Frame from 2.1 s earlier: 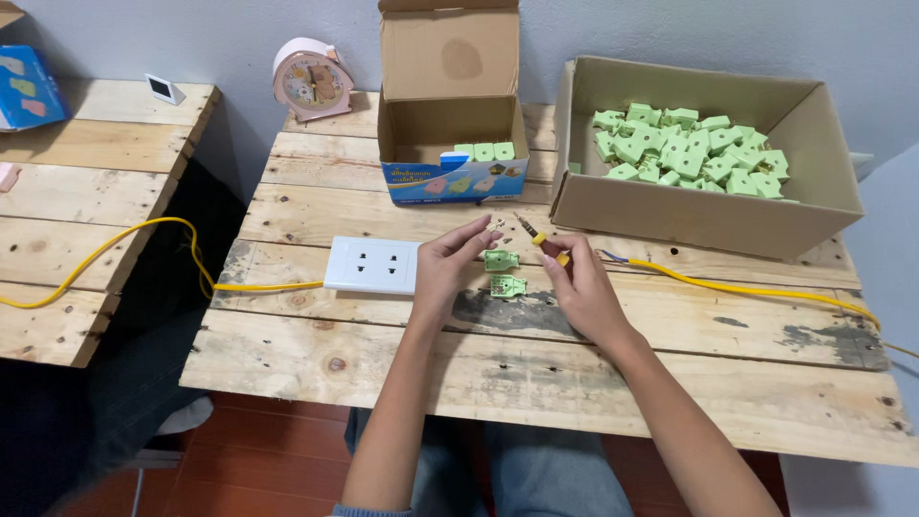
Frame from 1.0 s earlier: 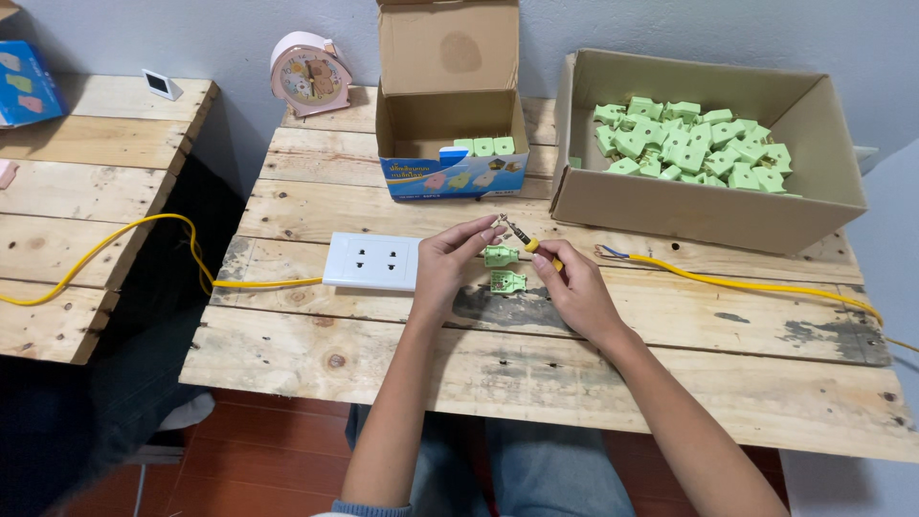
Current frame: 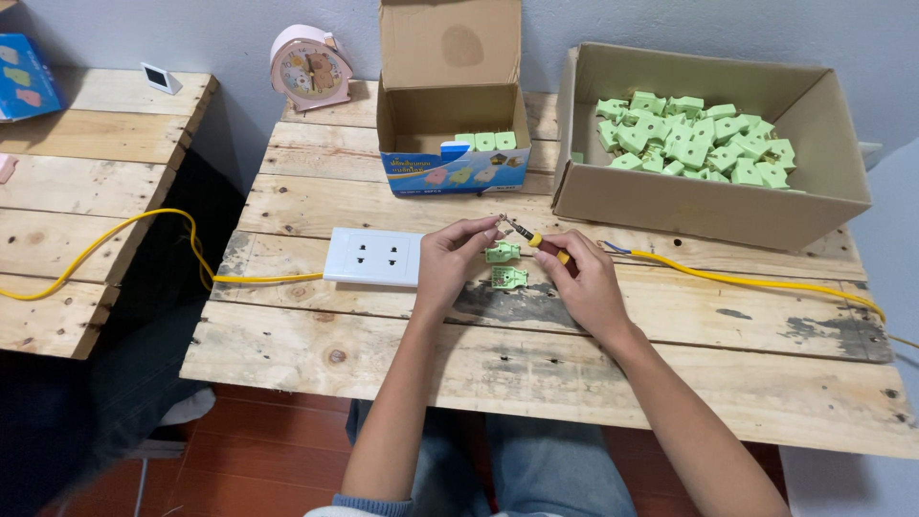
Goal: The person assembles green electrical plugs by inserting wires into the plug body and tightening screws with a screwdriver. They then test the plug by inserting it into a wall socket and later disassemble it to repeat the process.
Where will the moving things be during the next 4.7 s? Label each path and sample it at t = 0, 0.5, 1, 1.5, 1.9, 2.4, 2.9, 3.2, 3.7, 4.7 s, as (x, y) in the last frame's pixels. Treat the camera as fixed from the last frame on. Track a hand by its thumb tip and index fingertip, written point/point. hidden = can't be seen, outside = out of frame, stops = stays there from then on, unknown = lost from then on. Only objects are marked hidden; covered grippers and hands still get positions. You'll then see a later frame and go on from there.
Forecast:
left hand: (497, 232)/(496, 217) (497, 234)/(498, 220) (499, 236)/(499, 222) (502, 237)/(502, 222) (503, 239)/(506, 224) (503, 240)/(503, 210) (507, 248)/(515, 226) stops

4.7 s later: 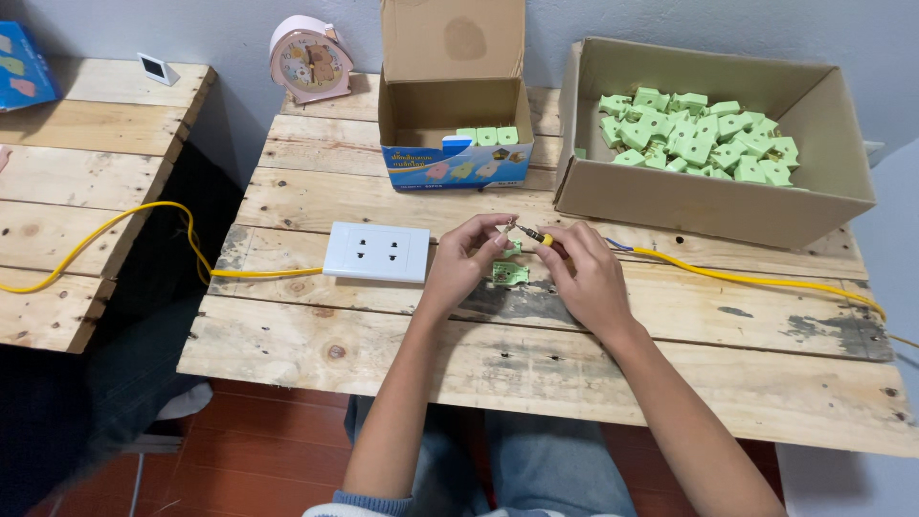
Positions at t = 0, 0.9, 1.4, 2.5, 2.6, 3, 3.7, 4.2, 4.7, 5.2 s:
brass plug pin: (510, 227) (512, 226) (492, 221) (490, 235) (490, 235) (490, 235) hidden hidden hidden hidden
brass plug pin: hidden hidden hidden hidden hidden (489, 256) (516, 214) stops
left hand: (508, 238)/(514, 217) (508, 241)/(516, 224) (483, 232)/(488, 226) (483, 275)/(482, 273) (484, 275)/(482, 276) (486, 257)/(486, 259) (514, 222)/(512, 209) (518, 231)/(516, 216) stops

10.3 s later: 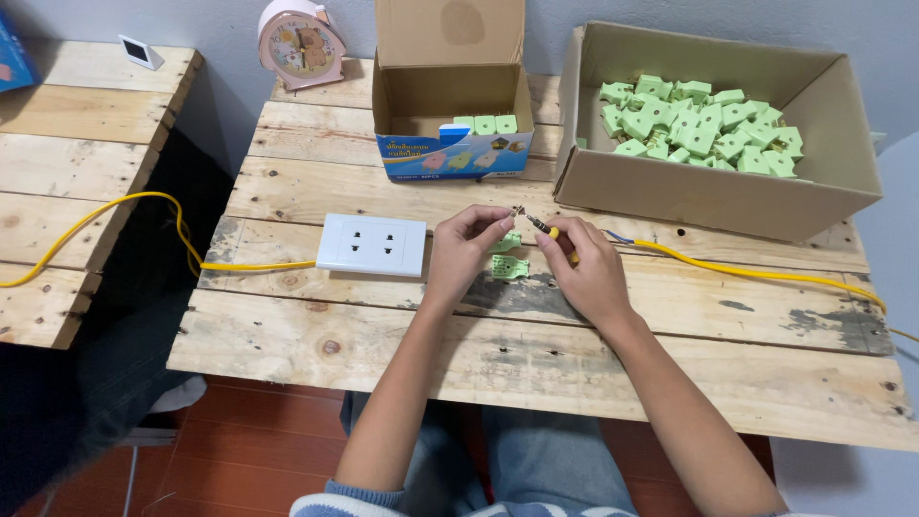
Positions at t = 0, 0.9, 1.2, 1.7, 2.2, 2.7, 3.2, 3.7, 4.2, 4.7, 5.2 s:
red and yellow screwdriver: (556, 236) (569, 231) (576, 240) (571, 234) stops
yellow cable with stripped wire ends: (757, 274) (757, 274) (757, 274) (764, 280) (715, 258) (708, 255) (714, 245) (718, 247) (724, 246) (722, 247) (713, 251)
brass plug pin: (517, 211) (508, 210) (508, 207) (511, 214) (506, 213) (506, 213) (502, 214) (502, 202) (509, 203) (508, 218) (510, 233)
left hand: (516, 220)/(512, 210) (508, 217)/(505, 209) (502, 215)/(498, 207) (510, 225)/(503, 209) (501, 222)/(497, 213) (505, 221)/(500, 213) (494, 218)/(490, 211) (482, 216)/(480, 213) (479, 232)/(475, 234) (476, 211)/(475, 207) (499, 216)/(487, 196)
right hand: (538, 235)/(549, 228) (550, 239)/(567, 219) (590, 227)/(596, 214) (645, 246)/(653, 244) (535, 207)/(532, 202) (525, 225)/(525, 222) (533, 218)/(538, 215) (532, 211)/(535, 210) (540, 207)/(542, 213) (531, 220)/(534, 223) (530, 224)/(530, 232)

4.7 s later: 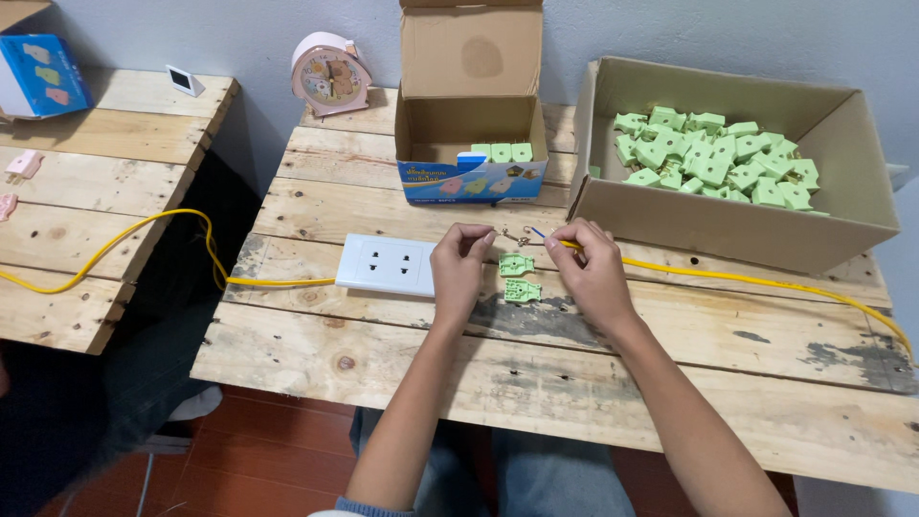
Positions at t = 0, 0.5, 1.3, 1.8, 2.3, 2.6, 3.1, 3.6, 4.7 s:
yellow cable with stripped wire ends: (729, 276) (721, 279) (714, 278) (709, 279) (720, 293) stops
brass plug pin: (505, 234) (517, 240) (510, 237) (505, 258) (512, 280) (513, 281) (511, 282) (510, 283) hidden
brass plug pin: (523, 241) (524, 256) (512, 254) (511, 273) (509, 293) (513, 292) (511, 292) (509, 294) hidden
left hand: (491, 234)/(491, 229) (514, 239)/(503, 220) (500, 228)/(497, 207) (494, 233)/(503, 215) (504, 235)/(513, 221) (507, 292)/(510, 278) (495, 282)/(499, 283) (489, 291)/(491, 285) (488, 290)/(493, 299)
right hand: (545, 244)/(548, 247) (544, 247)/(544, 255) (537, 254)/(538, 251) (528, 260)/(531, 262) (536, 282)/(538, 286) (535, 288)/(542, 291) (535, 292)/(539, 292) stops

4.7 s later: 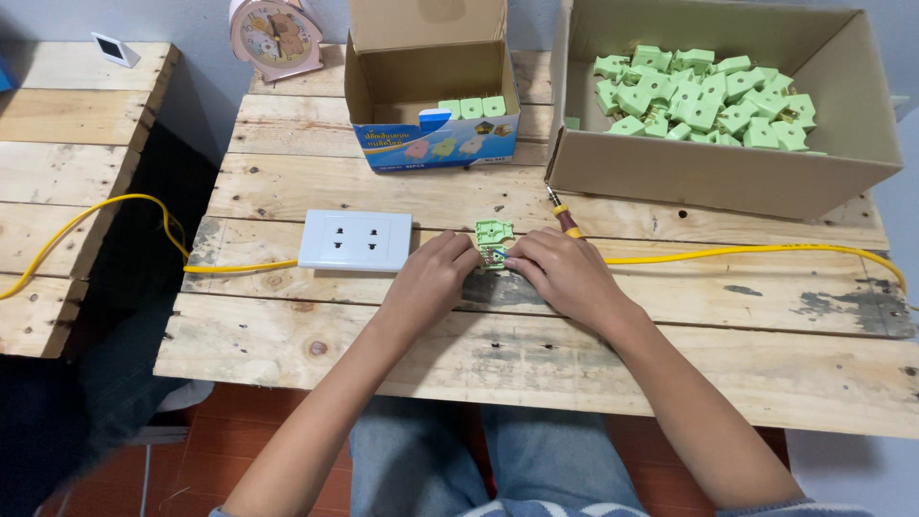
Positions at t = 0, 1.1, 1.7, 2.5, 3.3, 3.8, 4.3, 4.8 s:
yellow cable with stripped wire ends: (715, 251) (720, 255) (722, 259) (724, 260) (722, 258) (728, 258) stops
green plug cover half: (492, 231) (492, 240) (490, 246) (492, 253) (501, 258) (503, 261) (499, 243) (514, 231)
green plug base half: (492, 258) (491, 262) (491, 265) (492, 261) (503, 266) (503, 268) (500, 250) (513, 238)
left hand: (464, 258)/(470, 268) (477, 244)/(470, 242) (477, 254)/(473, 249) (490, 280)/(486, 243) (492, 271)/(493, 259) (484, 270)/(491, 258) (497, 257)/(492, 236) (509, 243)/(501, 222)
right hand: (512, 261)/(516, 263) (509, 268)/(514, 269) (506, 269)/(514, 273) (509, 268)/(514, 271) (524, 278)/(522, 253) (514, 280)/(515, 265) (511, 256)/(510, 245) (516, 252)/(517, 242)

